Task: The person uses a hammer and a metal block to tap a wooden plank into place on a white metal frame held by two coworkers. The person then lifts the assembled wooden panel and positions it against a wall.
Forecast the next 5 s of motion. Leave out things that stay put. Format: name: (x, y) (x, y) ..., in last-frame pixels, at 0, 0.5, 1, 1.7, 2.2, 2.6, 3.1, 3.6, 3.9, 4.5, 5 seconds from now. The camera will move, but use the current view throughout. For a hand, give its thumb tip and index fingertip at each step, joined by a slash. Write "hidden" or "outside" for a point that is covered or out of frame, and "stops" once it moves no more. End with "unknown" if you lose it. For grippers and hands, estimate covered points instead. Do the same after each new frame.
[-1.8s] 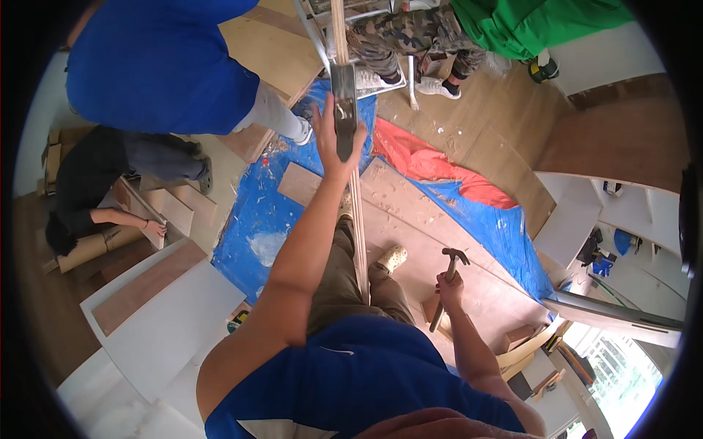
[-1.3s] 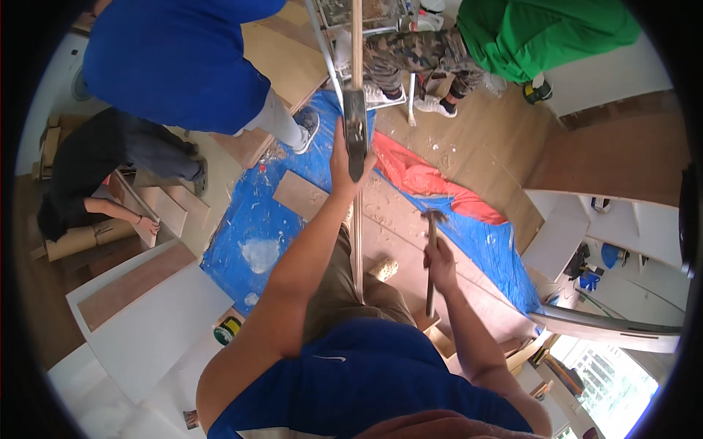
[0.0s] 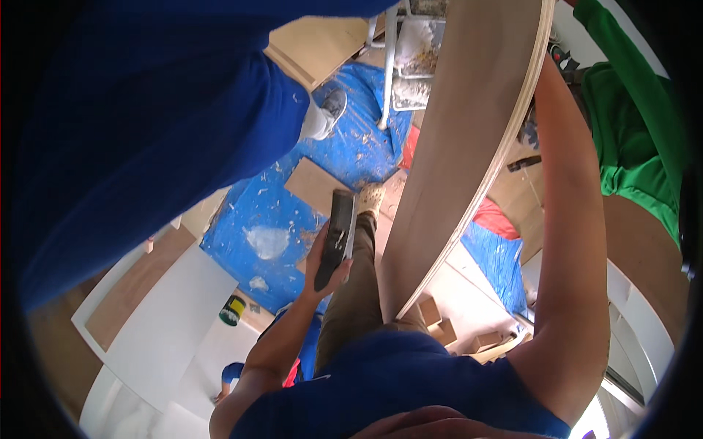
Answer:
dark metal hand plane: (335, 238) (349, 257) (465, 276) (441, 253) (518, 134) (486, 210) (446, 268) (435, 280) (522, 123) (531, 103) (482, 196)
left hand: (349, 261)/(329, 220) (365, 282)/(341, 240) (475, 305)/(458, 259) (460, 241)/(470, 212) (536, 90)/(538, 49) (520, 176)/(514, 118) (467, 240)/(462, 197) (460, 258)/(455, 216) (552, 87)/(537, 28) (567, 76)/(534, 1) (506, 167)/(488, 101)
right hand: outside (444, 255)/(447, 240) (444, 315)/(487, 270) (423, 262)/(461, 243) (475, 150)/(529, 126) (455, 204)/(503, 183) (422, 256)/(462, 237) (417, 270)/(454, 249) (478, 140)/(538, 116) (486, 123)/(547, 98) (451, 204)/(493, 181)

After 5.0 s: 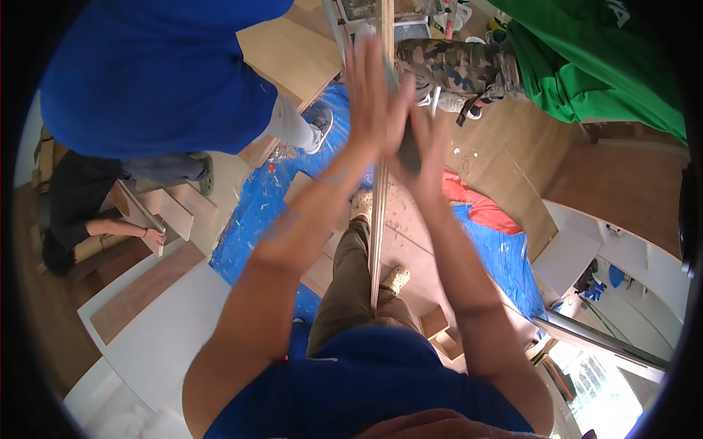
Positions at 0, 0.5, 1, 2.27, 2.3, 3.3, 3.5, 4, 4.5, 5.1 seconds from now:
dark metal hand plane: (403, 121) (386, 226) (408, 139) (408, 16) (408, 1) outside outside outside outside hidden
left hand: (412, 88)/(376, 43) (403, 202)/(370, 155) (421, 96)/(389, 51) outside outside outside unknown
right hand: (384, 140)/(407, 103) (377, 224)/(395, 195) (384, 146)/(411, 107) (387, 38)/outside (389, 19)/outside outside outside outside unknown

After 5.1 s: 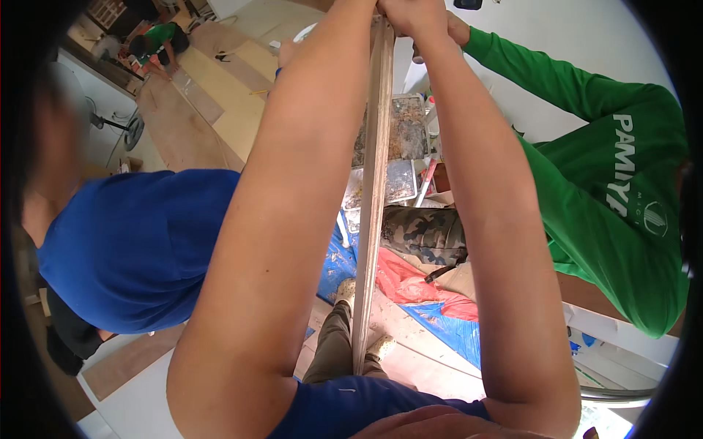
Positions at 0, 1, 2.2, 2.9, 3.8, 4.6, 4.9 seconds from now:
dark metal hand plane: hidden (413, 15) (405, 6) (418, 17) (413, 84) (420, 54) (391, 259)
left hand: outside outside outside outside (422, 43)/(386, 14) (425, 14)/outside (410, 225)/(383, 176)
right hand: outside (391, 21)/outside (395, 34)/(411, 5) (401, 31)/outside (389, 102)/(412, 58) (388, 71)/(414, 33) (377, 268)/(404, 231)

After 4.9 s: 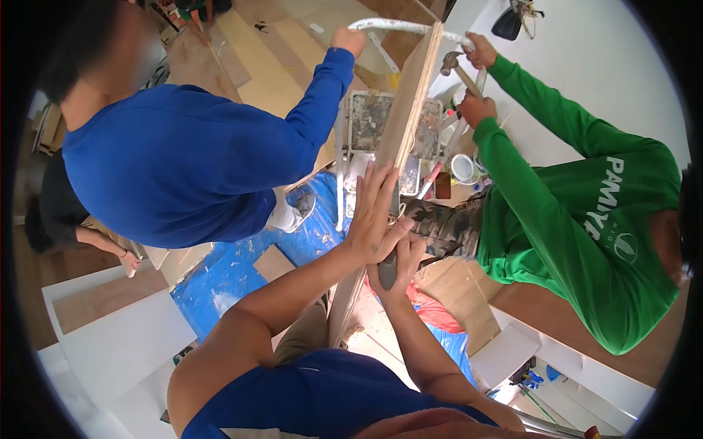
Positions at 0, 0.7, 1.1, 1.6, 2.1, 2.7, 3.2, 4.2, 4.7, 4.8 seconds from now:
dark metal hand plane: (390, 236) (448, 81) (431, 44) (455, 35) (387, 259) (454, 87) (431, 246) (466, 51) (488, 100) (475, 130)
long plywood board: (391, 159) (383, 180) (383, 180) (383, 180) (390, 185) (390, 212) (392, 190) (382, 202) (379, 193) (382, 206)
left hand: (414, 209)/(399, 162) (465, 43)/(443, 18) (459, 25)/(439, 6) (472, 3)/outside (414, 232)/(393, 179) (475, 48)/(441, 17) (456, 241)/(440, 184) (475, 20)/outside (449, 41)/(425, 13) (448, 96)/(422, 54)
right hand: (374, 244)/(405, 215) (422, 90)/(450, 62) (418, 69)/(446, 41) (432, 39)/(452, 22) (369, 261)/(399, 238) (429, 83)/(445, 68) (401, 258)/(427, 237) (438, 52)/(453, 35) (465, 120)/(493, 99) (453, 153)/(485, 126)

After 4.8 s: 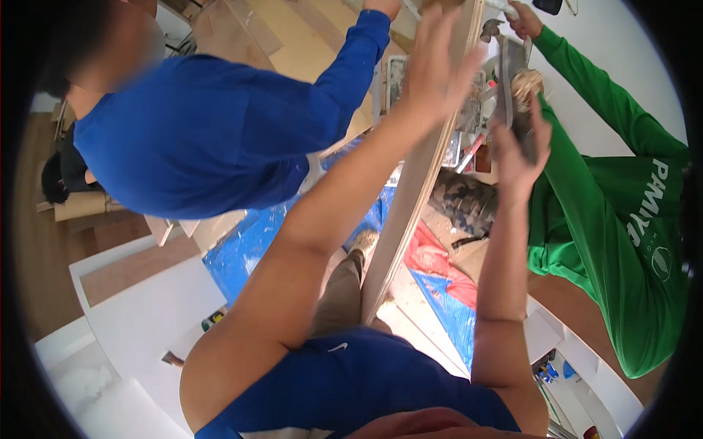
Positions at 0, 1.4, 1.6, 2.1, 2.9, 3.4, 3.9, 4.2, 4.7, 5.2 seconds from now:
dark metal hand plane: (516, 99) (488, 11) (501, 9) (504, 6) (445, 173) (477, 119) (456, 163) (478, 65) (485, 119) (407, 274)
long plywood board: (415, 176) (424, 164) stops
left hand: (487, 58)/(455, 12) outside outside outside (466, 133)/(442, 81) (500, 83)/(479, 34) (480, 114)/(455, 68) (498, 7)/outside (506, 75)/(485, 31) (421, 269)/(406, 224)
right hand: (492, 122)/(527, 95) (467, 13)/outside (481, 9)/outside (477, 17)/outside (426, 172)/(460, 140) (453, 122)/(488, 91) (433, 176)/(471, 134) (459, 67)/(488, 37) (453, 119)/(489, 92) (398, 276)/(414, 262)

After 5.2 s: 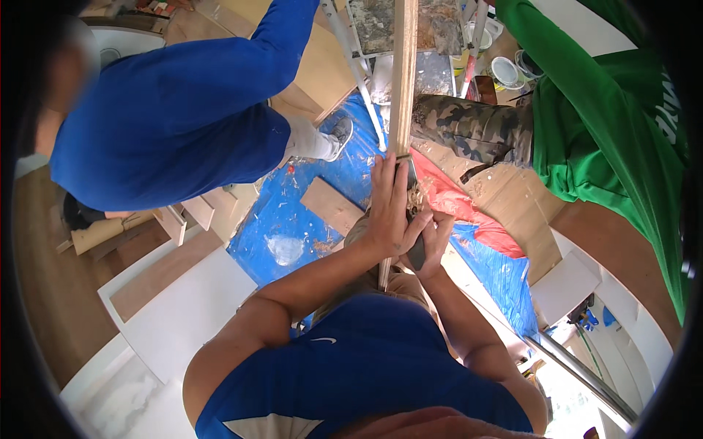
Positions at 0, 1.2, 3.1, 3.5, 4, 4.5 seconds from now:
dark metal hand plane: (413, 214) (432, 70) (411, 161) (414, 32) outside (429, 109)
left hand: (427, 205)/(398, 154) (428, 26)/outside (418, 118)/(385, 69) (421, 1)/outside outside (444, 69)/(409, 19)
right hand: (405, 219)/(420, 200) (410, 83)/(434, 38) (399, 159)/(420, 127) (393, 69)/(419, 18) (387, 14)/outside (410, 122)/(442, 75)

